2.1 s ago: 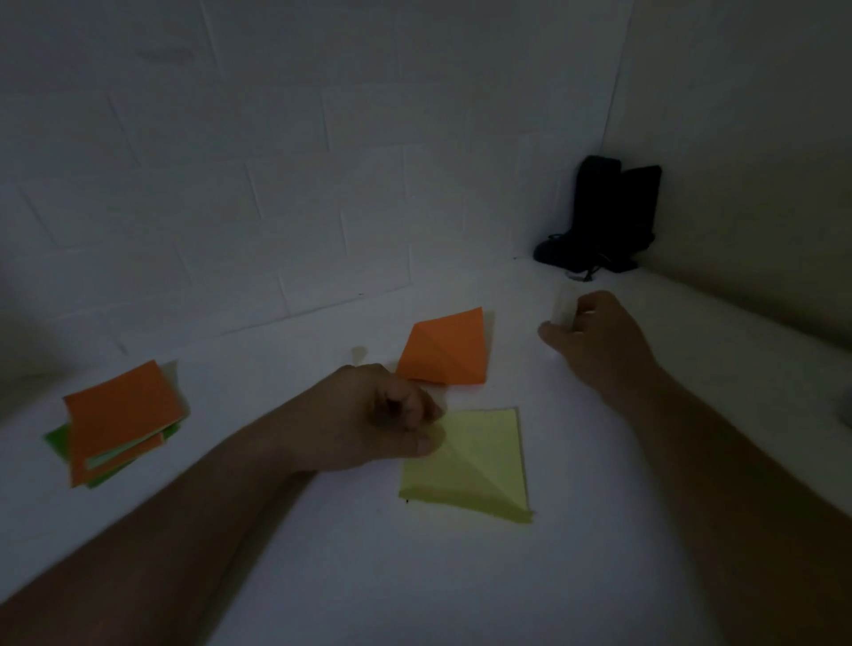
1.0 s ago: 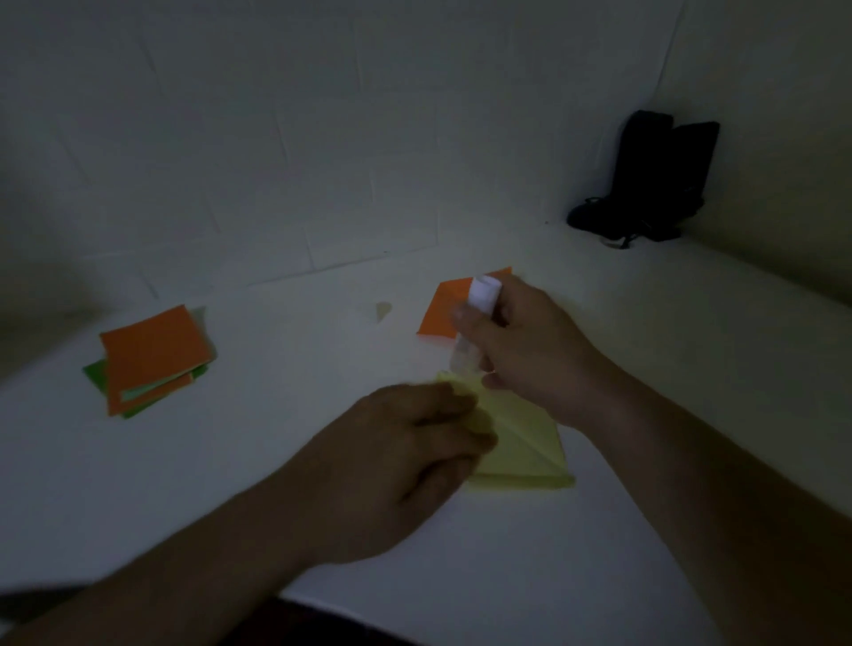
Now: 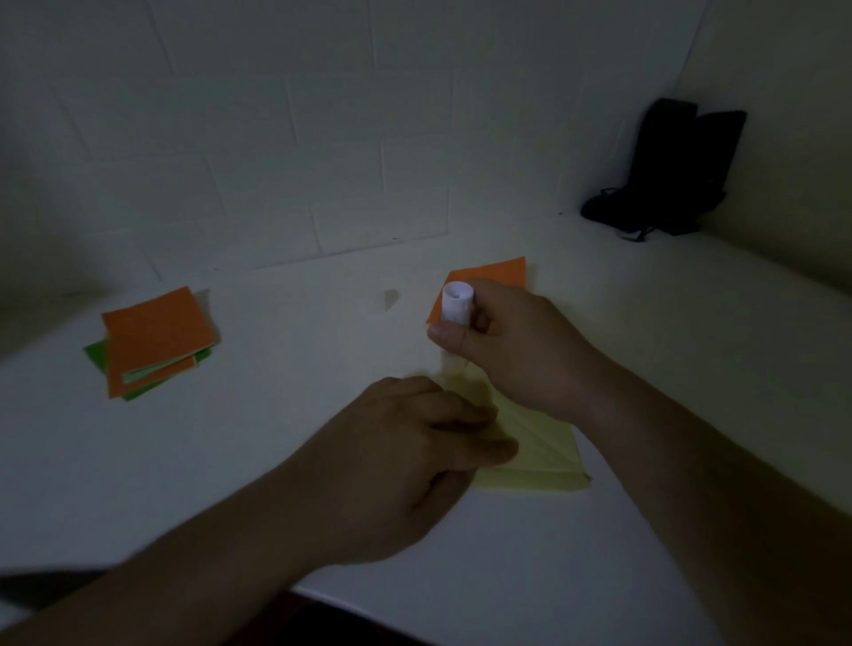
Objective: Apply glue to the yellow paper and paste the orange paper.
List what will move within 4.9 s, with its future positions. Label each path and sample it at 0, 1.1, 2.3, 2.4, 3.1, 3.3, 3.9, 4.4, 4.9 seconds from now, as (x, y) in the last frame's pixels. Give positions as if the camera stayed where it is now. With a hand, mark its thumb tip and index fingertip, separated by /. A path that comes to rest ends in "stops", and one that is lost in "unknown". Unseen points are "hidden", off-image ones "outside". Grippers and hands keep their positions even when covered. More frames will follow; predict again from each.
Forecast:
white glue stick: (455, 325) (479, 320) (559, 324) (568, 323) (483, 327) (468, 323) (473, 323) (529, 327) (562, 330)
yellow paper square: (518, 433) (516, 417) stops
left hand: (465, 457)/(509, 440) (463, 438)/(493, 416) (465, 439)/(494, 413) (464, 437)/(493, 406) (463, 443)/(499, 415) (463, 442)/(499, 413) (464, 443)/(500, 413) (464, 443)/(497, 413) (465, 444)/(510, 425)
right hand: (430, 325)/(456, 328) (454, 320)/(481, 328) (535, 330)/(561, 331) (543, 325)/(567, 328) (457, 325)/(493, 332) (444, 325)/(480, 332) (449, 323)/(476, 333) (504, 334)/(539, 339) (540, 336)/(580, 334)

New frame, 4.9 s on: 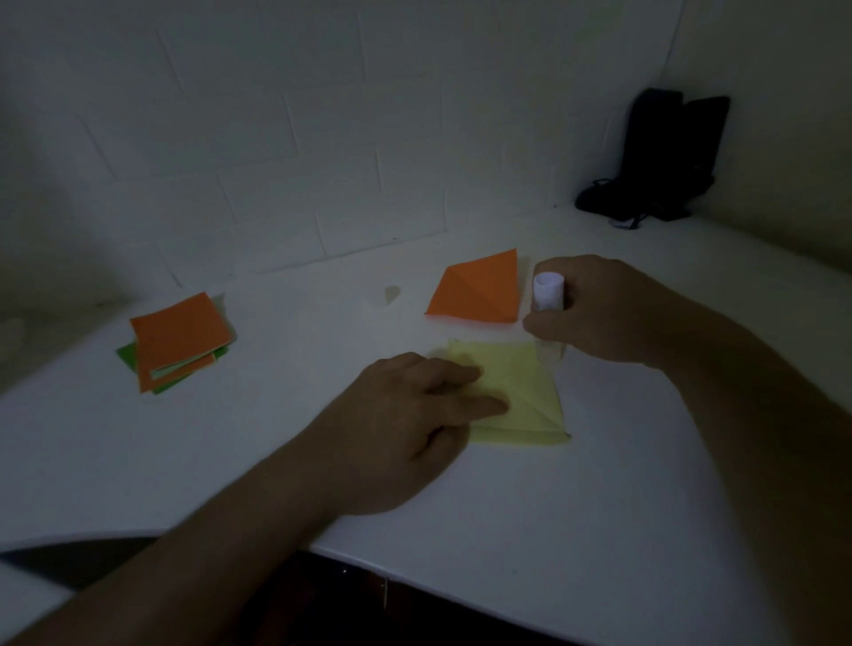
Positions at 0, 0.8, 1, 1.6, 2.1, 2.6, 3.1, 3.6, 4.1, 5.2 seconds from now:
white glue stick: (549, 313) (474, 316) (456, 317) (502, 295) (491, 319) (535, 321) (556, 316) (482, 326) (449, 325) (498, 329)
left hand: (458, 420)/(501, 402) (456, 421)/(496, 404) (457, 421)/(498, 404) (458, 421)/(493, 401) (456, 414)/(477, 404) (452, 415)/(467, 411) (449, 450)/(469, 408) (462, 462)/(475, 411) (462, 464)/(475, 411) (465, 459)/(485, 417)
right hand: (529, 320)/(565, 316) (446, 320)/(477, 319) (433, 321)/(462, 322) (484, 287)/(510, 302) (468, 323)/(495, 324) (509, 330)/(538, 329) (530, 316)/(567, 313) (458, 327)/(489, 330) (426, 331)/(453, 328) (476, 330)/(506, 338)

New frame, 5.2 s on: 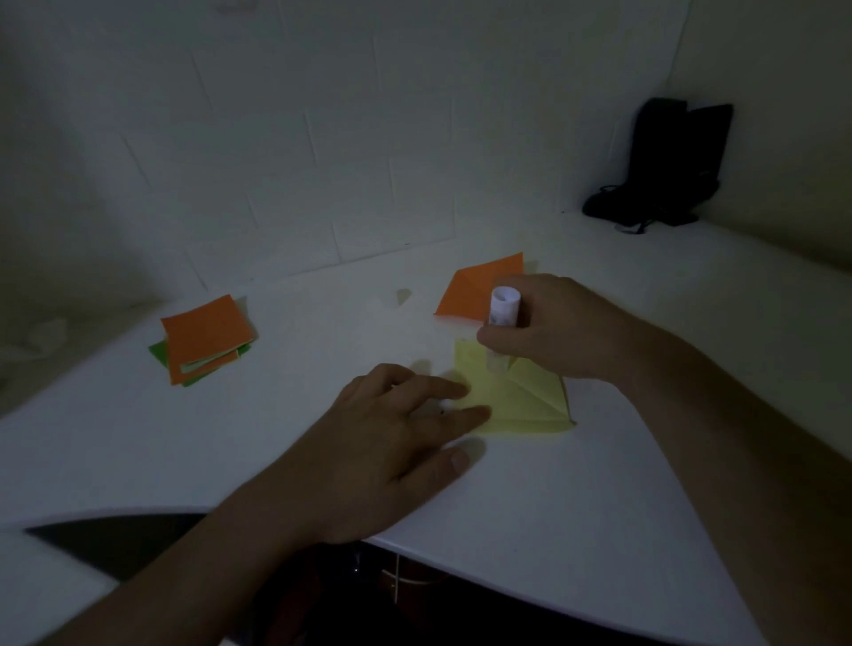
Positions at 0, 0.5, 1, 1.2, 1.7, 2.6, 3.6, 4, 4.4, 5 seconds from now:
white glue stick: (502, 326) (540, 328) (557, 325) (558, 302) (499, 325) (451, 322) (496, 319) (534, 317) (551, 315) (531, 301)
yellow paper square: (511, 388) (511, 388) (512, 384) (511, 385) (507, 387) (500, 403) (513, 381) stops
left hand: (469, 444)/(489, 409) (469, 442)/(490, 407) (459, 432)/(474, 371) (462, 413)/(476, 407) (459, 427)/(469, 409) (471, 449)/(492, 413) (486, 440)/(491, 399) (485, 437)/(491, 400) (484, 435)/(491, 400) (484, 437)/(500, 402)
right hand: (481, 328)/(509, 335) (517, 336)/(539, 329) (534, 333)/(570, 322) (535, 303)/(566, 309) (472, 321)/(512, 329) (428, 319)/(439, 328) (475, 318)/(488, 302) (510, 318)/(529, 320) (524, 317)/(546, 311) (514, 290)/(531, 300)

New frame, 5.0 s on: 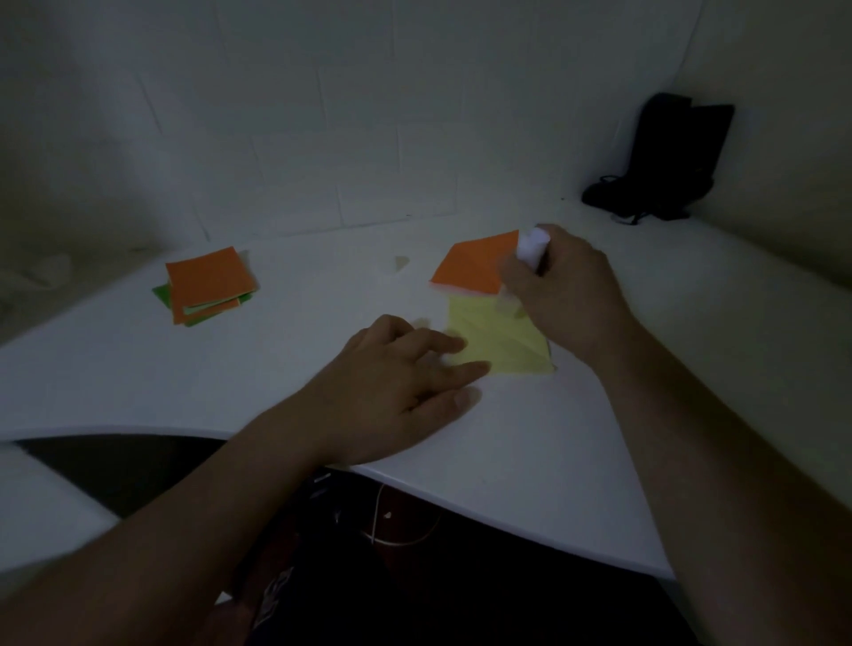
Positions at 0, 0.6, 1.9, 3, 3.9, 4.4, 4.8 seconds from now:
white glue stick: (522, 269) (484, 292) (470, 293) (531, 295) (495, 298) (468, 298) (479, 276)
yellow paper square: (498, 336) (494, 343) (490, 345) (497, 336) (498, 344) (487, 353) (492, 344)
right hand: (507, 259)/(522, 268) (462, 290)/(485, 298) (447, 292)/(462, 289) (511, 300)/(537, 299) (472, 294)/(505, 303) (444, 299)/(469, 304) (455, 272)/(470, 281)

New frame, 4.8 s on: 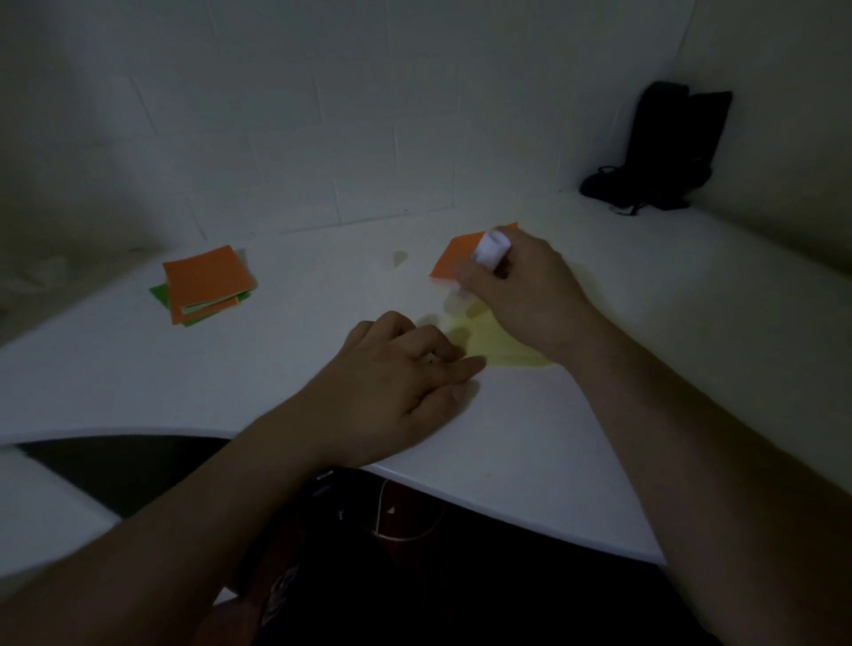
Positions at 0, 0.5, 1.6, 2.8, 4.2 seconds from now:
white glue stick: (479, 269) (485, 292) (545, 292) (483, 295) (506, 296)
right hand: (455, 266)/(471, 275) (462, 292)/(490, 299) (522, 299)/(548, 299) (464, 296)/(486, 302) (485, 298)/(512, 301)

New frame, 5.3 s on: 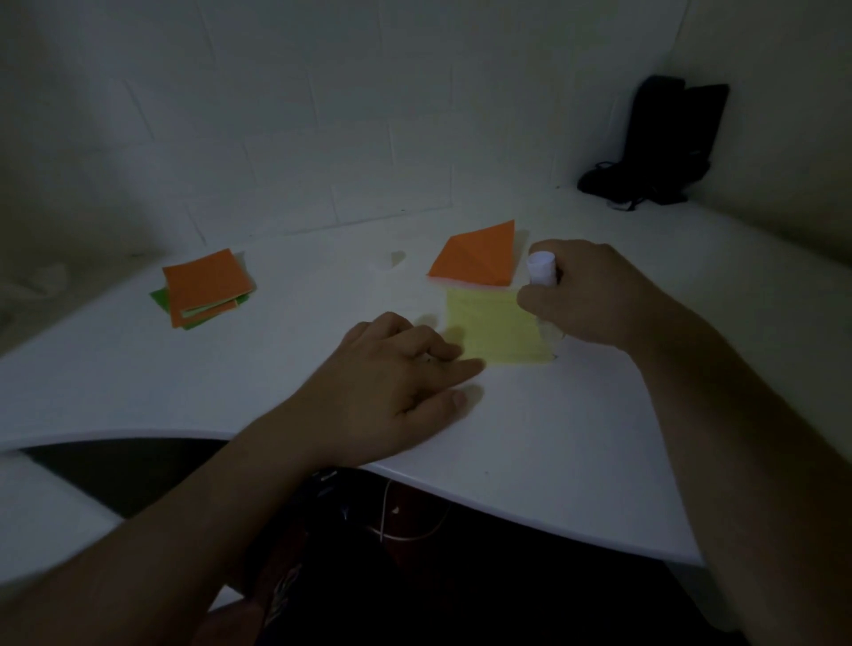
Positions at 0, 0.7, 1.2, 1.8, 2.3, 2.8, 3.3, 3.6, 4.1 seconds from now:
white glue stick: (546, 292) (492, 295) (487, 295) (475, 294) (503, 277) (455, 297) (501, 280) (478, 295) (525, 296)
yellow paper square: (497, 326) (498, 340) (493, 341) (480, 337) (492, 333) (481, 350) (490, 332) (490, 341) (492, 330)
right hand: (528, 291)/(552, 288) (475, 296)/(502, 299) (468, 294)/(500, 298) (455, 293)/(487, 301) (488, 273)/(516, 282) (429, 297)/(463, 302) (477, 275)/(506, 282) (456, 292)/(490, 301) (503, 302)/(534, 306)

